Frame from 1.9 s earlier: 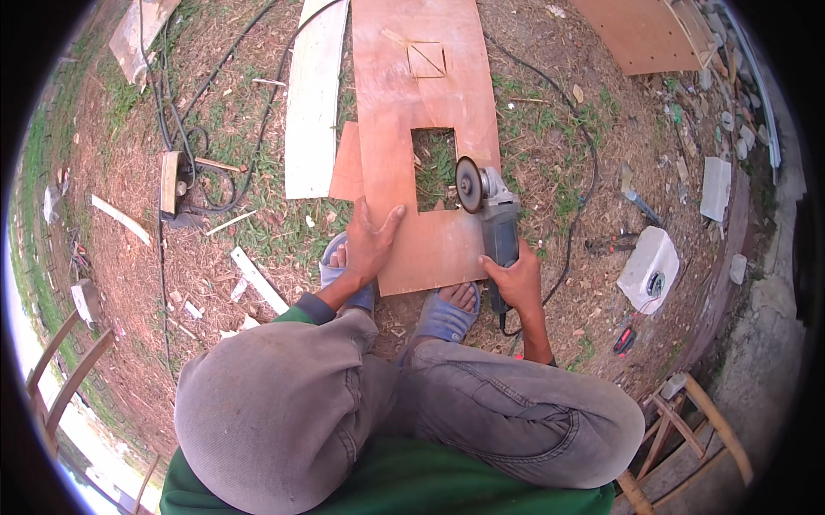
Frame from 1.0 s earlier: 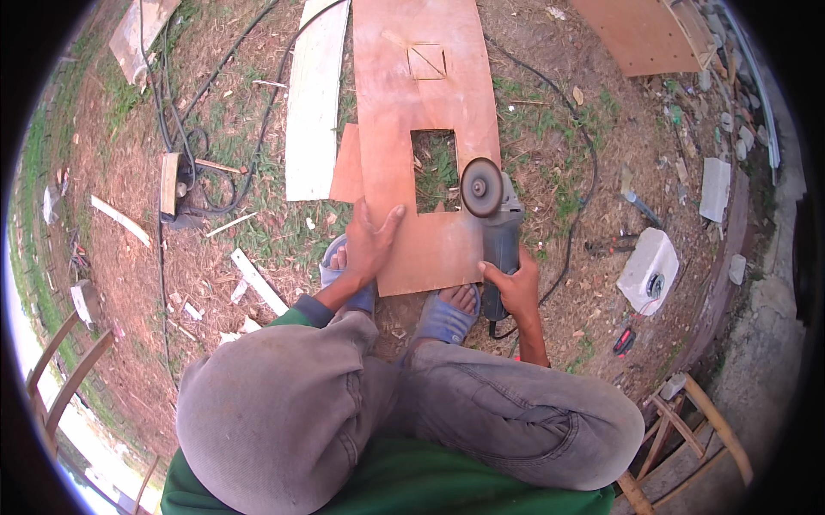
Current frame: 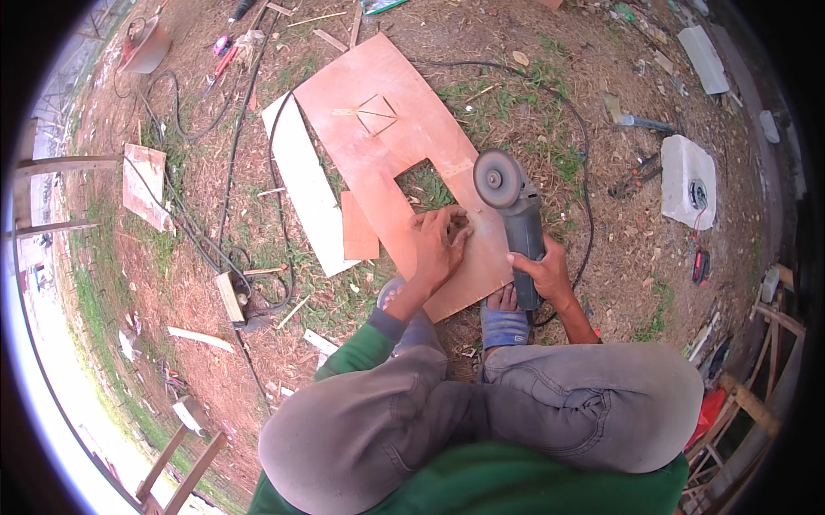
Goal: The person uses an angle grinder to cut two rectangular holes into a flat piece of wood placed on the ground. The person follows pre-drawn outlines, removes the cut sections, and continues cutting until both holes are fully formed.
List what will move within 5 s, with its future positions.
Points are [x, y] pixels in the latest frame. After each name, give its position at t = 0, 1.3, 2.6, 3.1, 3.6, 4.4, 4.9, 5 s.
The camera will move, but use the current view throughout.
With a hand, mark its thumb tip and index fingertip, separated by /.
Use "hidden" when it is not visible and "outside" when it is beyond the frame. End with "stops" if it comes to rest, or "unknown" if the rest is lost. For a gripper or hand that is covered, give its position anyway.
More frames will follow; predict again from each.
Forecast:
angle grinder: [518, 216] [533, 200] [471, 155] [470, 157] [471, 159] [501, 138] [497, 142] [497, 143]
plywood panel with rectangular holes: [407, 154] [443, 156] [459, 181] [457, 182] [457, 183] [468, 181] stops
left hand: [467, 231]/[461, 215] [409, 192]/[402, 179] [457, 259]/[461, 242] stops
right hand: [510, 256]/[516, 241] [526, 248]/[531, 234] [480, 199]/[490, 180] [480, 201]/[493, 179] [480, 201]/[496, 180] [500, 181]/[509, 169] stops

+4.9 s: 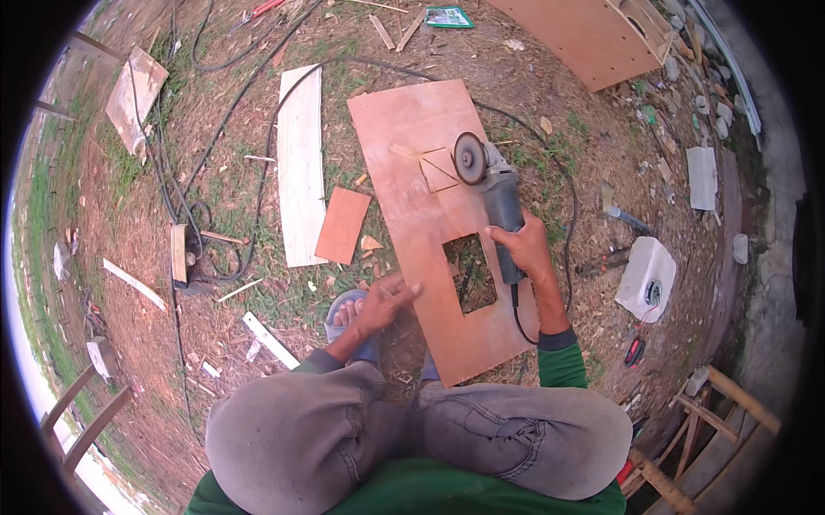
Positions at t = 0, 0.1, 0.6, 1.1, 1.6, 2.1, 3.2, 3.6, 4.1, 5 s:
angle grinder: [498, 194] [497, 195] [497, 194] [499, 194] [496, 195] [502, 195] [495, 189] [513, 191] [572, 229] [462, 249]
plywood panel with rectangular holes: [454, 219] [453, 219] [454, 219] [454, 219] [453, 220] [454, 219] [453, 219] [454, 219] [423, 220] [436, 217]
left hand: [418, 286]/[424, 277] [418, 287]/[425, 277] [418, 286]/[425, 281] [418, 283]/[424, 280] [418, 286]/[423, 282] [419, 288]/[422, 271] [419, 286]/[425, 278] [408, 238]/[416, 230] [462, 318]/[472, 321] [336, 280]/[300, 262]
right hand: [488, 229]/[498, 222] [488, 230]/[498, 223] [490, 230]/[499, 222] [492, 228]/[500, 221] [491, 231]/[499, 220] [491, 229]/[500, 221] [490, 222]/[497, 210] [503, 229]/[510, 220] [550, 267]/[556, 256] [455, 294]/[473, 274]

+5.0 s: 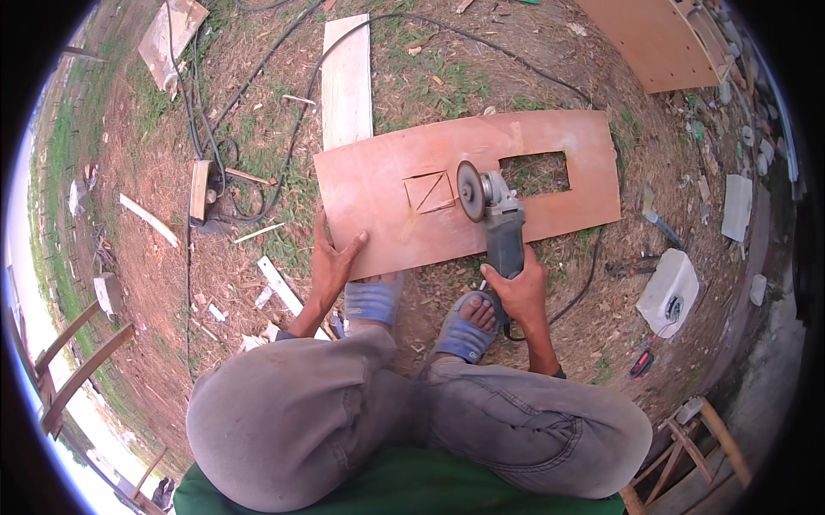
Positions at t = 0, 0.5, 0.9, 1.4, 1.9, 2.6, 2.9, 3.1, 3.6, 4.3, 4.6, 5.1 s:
plywood panel with rectangular holes: [477, 184] [477, 186] [476, 186] [476, 186] [477, 188] [478, 187] [477, 187] [477, 186] [476, 187] [496, 180] [503, 181] [504, 181]
left hand: [364, 233]/[327, 210] [371, 239]/[334, 214] [370, 237]/[336, 212] [369, 237]/[334, 212] [369, 237]/[334, 212] [368, 237]/[334, 212] [369, 236]/[334, 211] [368, 236]/[333, 211] [368, 237]/[334, 212] [380, 231]/[355, 208] [390, 233]/[371, 214] [391, 233]/[373, 213]

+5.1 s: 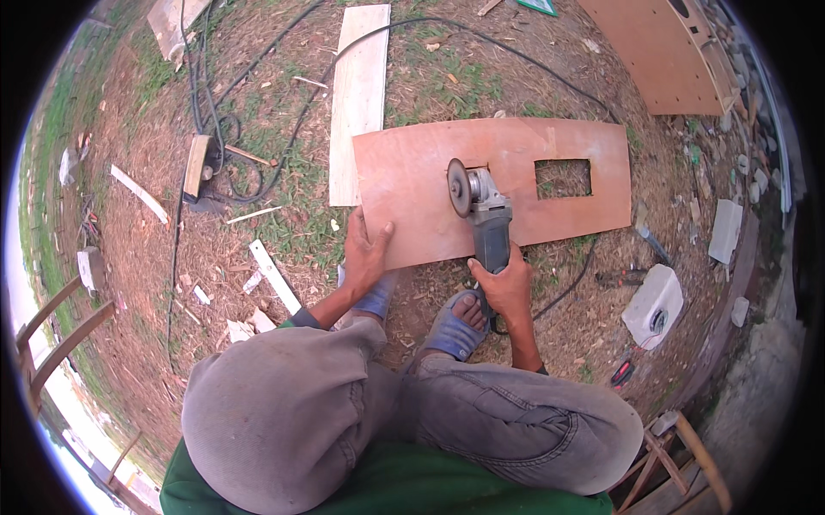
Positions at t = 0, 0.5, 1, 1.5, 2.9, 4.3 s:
angle grinder: [489, 219] [487, 217] [491, 224] [525, 248] [533, 253] [525, 260]
plywood panel with rectangular holes: [507, 184] [505, 184] [505, 182] [483, 182] [483, 184] [483, 198]
triangular plywood offcut: hidden hidden hidden [427, 186] [423, 190] [437, 209]
left hand: [390, 225]/[372, 203] [390, 225]/[371, 202] [386, 223]/[369, 204] [406, 218]/[397, 166] [432, 187]/[420, 121] [452, 227]/[434, 202]
right hand: [473, 261]/[492, 248] [472, 259]/[496, 245] [473, 264]/[492, 250] [497, 279]/[510, 270] [503, 285]/[515, 272] [496, 294]/[509, 283]

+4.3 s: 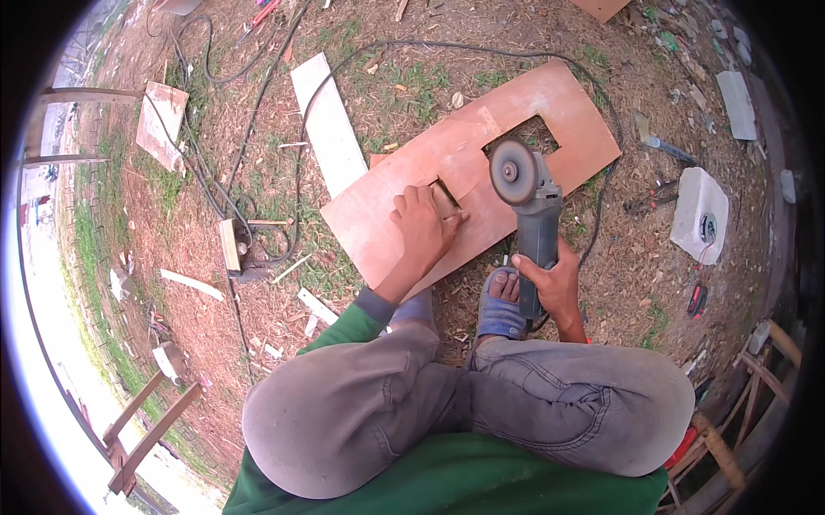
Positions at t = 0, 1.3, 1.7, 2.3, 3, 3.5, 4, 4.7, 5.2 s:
angle grinder: [534, 215] [536, 214] [536, 222] [545, 222] [525, 204] [523, 202] [523, 203] [522, 206] [518, 208]
plywood panel with rectangular holes: [477, 175] [478, 176] [471, 164] [447, 137] [450, 139] [449, 140] [450, 141] [433, 134] [433, 134]
triangular plywood offcut: [442, 202] [328, 174] stops
left hand: [461, 212]/[435, 197] [432, 199]/[389, 154] [387, 155]/[375, 178] [426, 228]/[414, 225] [437, 235]/[419, 223] [436, 236]/[420, 223] [436, 235]/[419, 224] [400, 217]/[385, 201] [441, 195]/[447, 194]
right hand: [517, 258]/[529, 243] [519, 258]/[529, 241] [520, 266]/[528, 248] [532, 262]/[544, 244] [518, 245]/[532, 231] [517, 244]/[531, 229] [516, 245]/[532, 229] [511, 242]/[517, 235] [507, 242]/[513, 232]

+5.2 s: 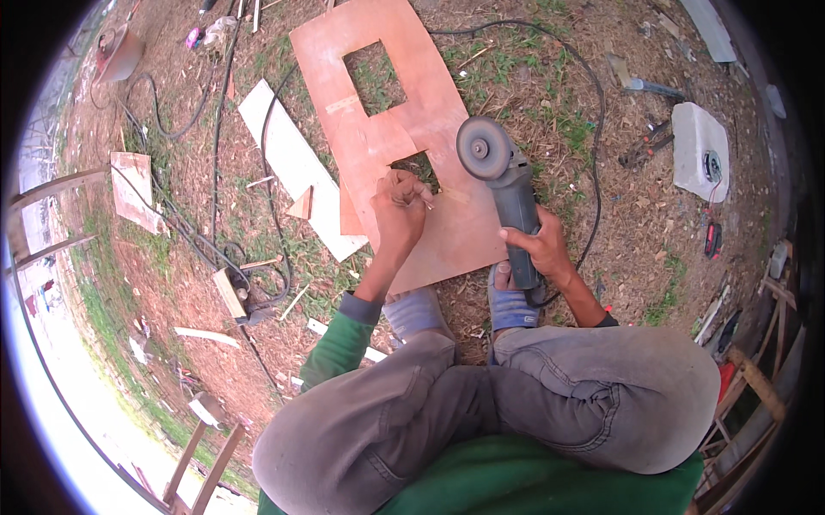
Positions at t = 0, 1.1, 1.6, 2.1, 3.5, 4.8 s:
angle grinder: [508, 193] [530, 191] [506, 211] [498, 208] [481, 191] [627, 201]
plywood panel with rectangular holes: [397, 135] [392, 123] [440, 138] [441, 140] [434, 137] [461, 129]
left hand: [423, 198]/[429, 195] [338, 223]/[345, 240] [364, 219]/[330, 216] [370, 228]/[333, 222] [369, 219]/[334, 209] [467, 297]/[457, 259]
right hand: [503, 232]/[508, 218] [526, 237]/[530, 214] [520, 261]/[523, 231] [515, 256]/[520, 220] [510, 234]/[510, 189] [616, 253]/[603, 222]

